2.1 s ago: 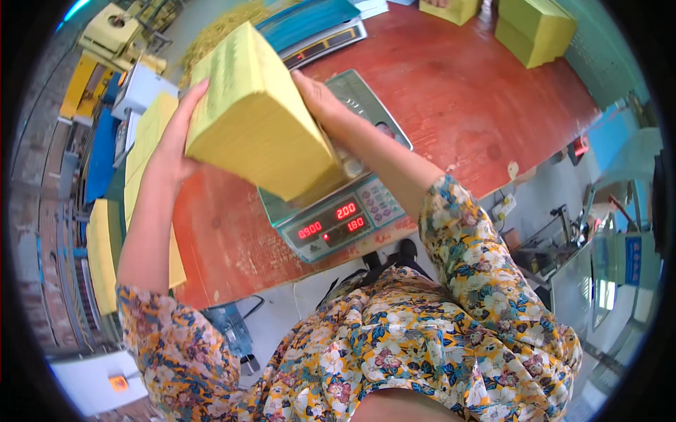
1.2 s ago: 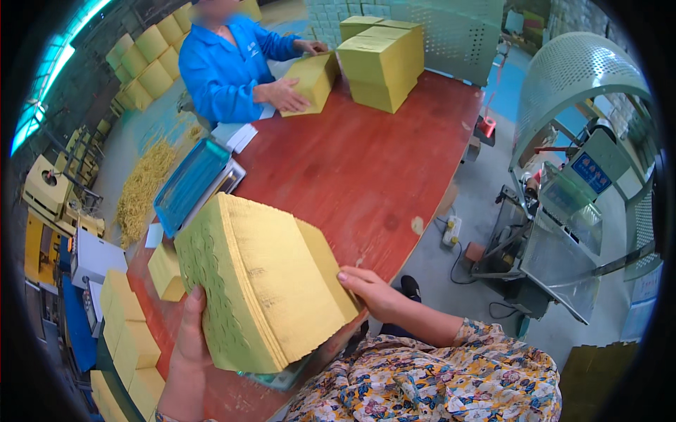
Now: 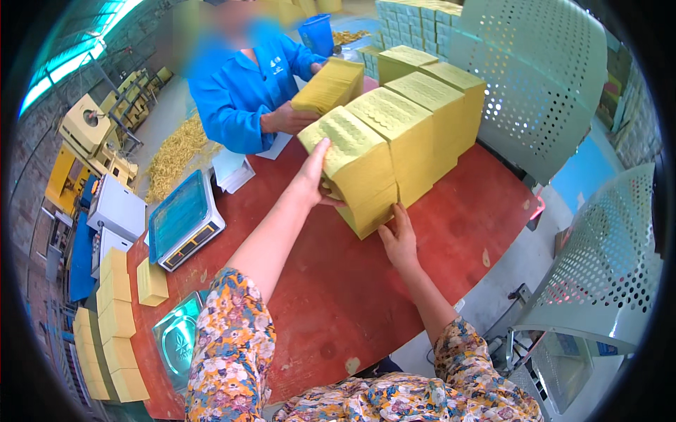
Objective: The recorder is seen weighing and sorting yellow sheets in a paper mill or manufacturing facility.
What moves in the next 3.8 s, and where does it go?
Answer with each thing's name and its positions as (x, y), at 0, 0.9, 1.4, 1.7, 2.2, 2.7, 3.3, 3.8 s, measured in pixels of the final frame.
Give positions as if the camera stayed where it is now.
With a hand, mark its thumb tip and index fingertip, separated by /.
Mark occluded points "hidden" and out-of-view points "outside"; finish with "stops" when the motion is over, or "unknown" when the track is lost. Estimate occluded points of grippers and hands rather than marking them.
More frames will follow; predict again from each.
tall stack of yellow paper sheets: (357, 174) (342, 194) stops
stack of yellow paper sheets: (118, 319) (118, 319) (118, 319) (138, 321) (149, 363) (172, 411) (178, 339) (181, 339)
left hand: (325, 137)/(341, 155) (160, 381)/(163, 370) (129, 330)/(125, 324) (138, 308)/(130, 301) (160, 361)/(146, 345) (175, 414)/(170, 402) (189, 345)/(196, 336) (132, 315)/(135, 310)
right hand: (383, 225)/(394, 205) (183, 397)/(172, 387) (184, 398)/(176, 388) (186, 399)/(177, 390) (194, 409)/(195, 408) outside/(199, 418) (179, 354)/(164, 333) (147, 370)/(138, 360)

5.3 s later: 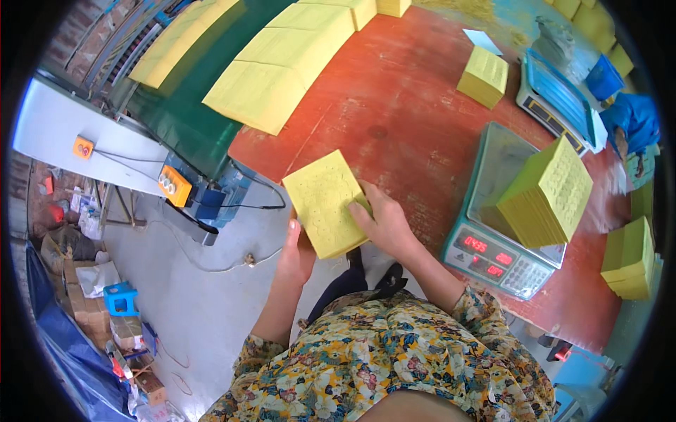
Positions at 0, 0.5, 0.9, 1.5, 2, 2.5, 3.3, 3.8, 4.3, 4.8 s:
stack of yellow paper sheets: (326, 203) (333, 222) (504, 158) (574, 153) (575, 162) (569, 144) (576, 158) stops
left hand: (288, 221)/(307, 204) (303, 224)/(319, 214) (480, 151)/(482, 125) (604, 131)/(581, 119) (593, 129)/(570, 128) (544, 131)/(548, 136) (431, 152)/(442, 152) (447, 152)/(451, 151) (439, 131)/(449, 134) (484, 80)/(484, 71)
right hand: (353, 209)/(361, 185) (380, 221)/(384, 212) (553, 205)/(541, 188) (593, 185)/(579, 179) (590, 194)/(578, 187) (587, 179)/(576, 160) (587, 263)/(582, 237) (575, 270)/(572, 246) (537, 225)/(530, 194) (492, 141)/(485, 124)

